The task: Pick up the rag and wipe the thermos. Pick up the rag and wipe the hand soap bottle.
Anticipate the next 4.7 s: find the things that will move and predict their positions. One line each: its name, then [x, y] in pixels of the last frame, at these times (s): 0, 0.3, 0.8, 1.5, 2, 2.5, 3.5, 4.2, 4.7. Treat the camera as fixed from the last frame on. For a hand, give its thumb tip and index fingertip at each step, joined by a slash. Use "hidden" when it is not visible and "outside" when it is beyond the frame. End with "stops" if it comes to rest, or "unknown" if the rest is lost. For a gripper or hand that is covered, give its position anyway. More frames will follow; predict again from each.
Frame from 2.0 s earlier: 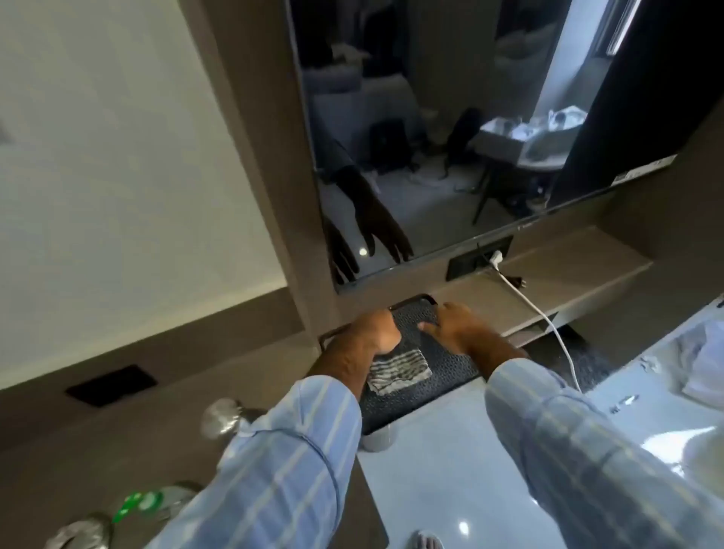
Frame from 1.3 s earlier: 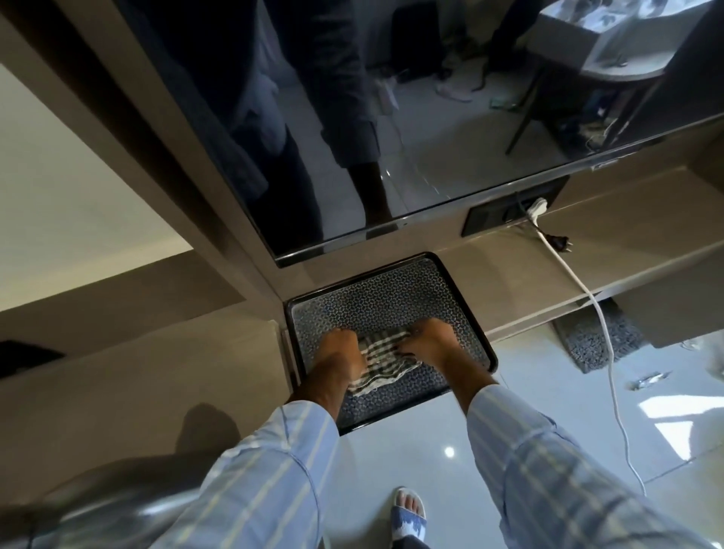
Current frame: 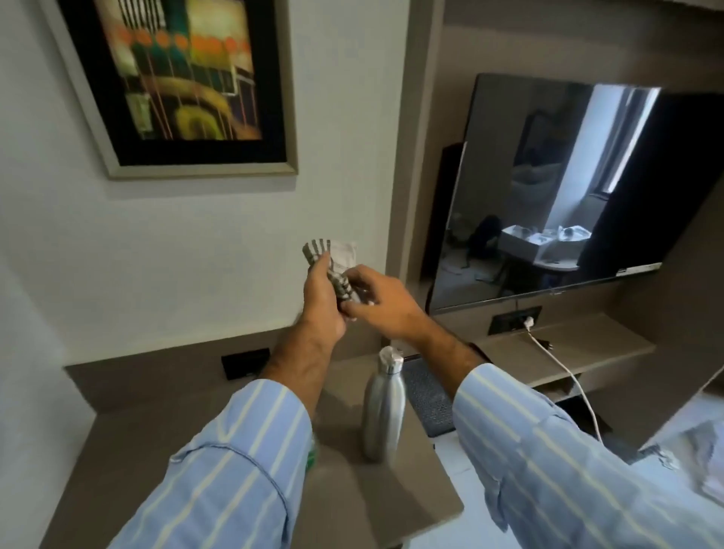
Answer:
striped checked rag: [334, 267] [322, 340] [384, 347] [385, 357] [382, 349] [383, 361] [237, 425] [284, 357] [246, 339]
steel thermos bottle: [385, 408] [385, 408] [408, 375] [396, 378] [391, 384] [391, 387] [384, 387] stops
hand soap bottle with green pump: [310, 455] [310, 455] [310, 455] [310, 455] [310, 455] [310, 455] [302, 444] [270, 430] [277, 404]
left hand: [328, 250]/[353, 262] [317, 328]/[329, 332] [394, 363]/[382, 360] [375, 357]/[377, 360] [371, 354]/[384, 355] [371, 353]/[383, 355] [219, 414]/[248, 406] [267, 368]/[273, 349] [231, 334]/[236, 328]
right hand: [349, 307]/[342, 287] [373, 340]/[377, 336] [393, 330]/[395, 333] [385, 335]/[386, 335] [382, 347]/[380, 350] [384, 357]/[385, 355] [291, 466]/[299, 438] [264, 422]/[261, 409] [269, 402]/[264, 392]

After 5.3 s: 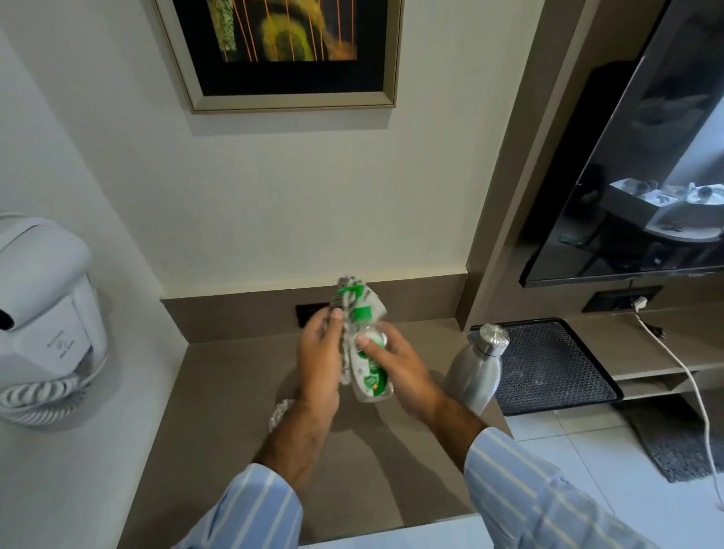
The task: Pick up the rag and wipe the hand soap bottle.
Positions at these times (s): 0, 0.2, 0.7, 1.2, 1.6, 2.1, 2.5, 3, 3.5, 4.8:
striped checked rag: [356, 308] [371, 309] [361, 294] [365, 282] [370, 280] [379, 294] [405, 300] [390, 310] [377, 346] [390, 506]
hand soap bottle with green pump: [366, 358] [371, 363] [375, 339] [378, 329] [390, 323] [394, 323] [411, 298] [418, 289] [418, 303] [381, 382]
left hand: [335, 309]/[348, 308] [342, 305]/[365, 308] [357, 310]/[365, 299] [358, 305]/[364, 288] [368, 300]/[371, 280] [371, 303]/[382, 291] [397, 329]/[404, 307] [387, 310]/[393, 293] [369, 351]/[369, 331] [364, 517]/[380, 506]
right hand: [360, 339]/[357, 329] [360, 339]/[356, 337] [376, 319]/[367, 315] [361, 326]/[364, 308] [373, 314]/[386, 297] [392, 305]/[374, 299] [413, 289]/[382, 291] [414, 272]/[394, 276] [406, 294]/[410, 284] [379, 401]/[377, 378]

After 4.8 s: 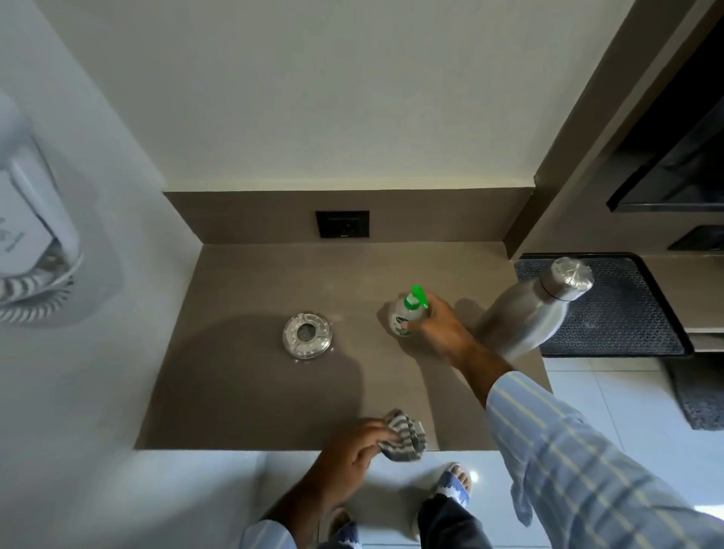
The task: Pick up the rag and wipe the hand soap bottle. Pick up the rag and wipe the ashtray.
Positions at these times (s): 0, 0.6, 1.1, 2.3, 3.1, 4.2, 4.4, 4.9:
striped checked rag: [402, 436] [319, 389] [254, 333] [283, 271] [265, 265] [292, 239] [282, 278] [293, 310]
round steel ashtray: [307, 335] [307, 335] [307, 335] [296, 280] [267, 290] [286, 288] [303, 277] [367, 236]
left hand: [373, 441]/[391, 434] [300, 401]/[308, 378] [250, 338]/[254, 332] [274, 304]/[276, 275] [255, 287]/[258, 263] [270, 264]/[282, 241] [254, 298]/[263, 282] [288, 343]/[296, 316]
right hand: [402, 330]/[403, 304] [413, 346]/[414, 310] [331, 328]/[327, 333] [295, 239]/[267, 259] [279, 248]/[240, 273] [301, 254]/[271, 258] [326, 240]/[297, 255] [393, 210]/[365, 220]

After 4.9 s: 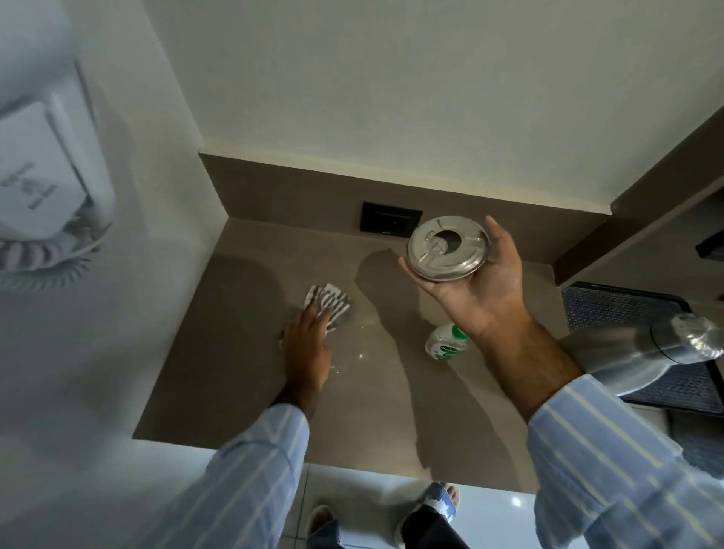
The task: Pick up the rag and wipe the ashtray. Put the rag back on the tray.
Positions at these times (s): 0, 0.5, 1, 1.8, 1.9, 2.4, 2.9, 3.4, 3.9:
striped checked rag: [325, 307] [395, 369] [353, 484] [346, 466] [337, 490] [269, 394] [277, 371] [432, 212] outside
round steel ashtray: [448, 248] [442, 258] [395, 282] [354, 327] [340, 331] [339, 339] [332, 340] [350, 397] hidden
left hand: [315, 342]/[327, 314] [365, 375]/[391, 372] [317, 489]/[353, 481] [303, 480]/[339, 469] [298, 490]/[327, 478] [248, 408]/[261, 383] [261, 378]/[274, 355] [417, 223]/[402, 149] outside
right hand: [479, 221]/[436, 225] [472, 228]/[424, 228] [424, 247]/[383, 246] [375, 306]/[364, 317] [358, 315]/[354, 325] [354, 335]/[350, 342] [342, 317]/[349, 347] [451, 220]/[435, 212] outside

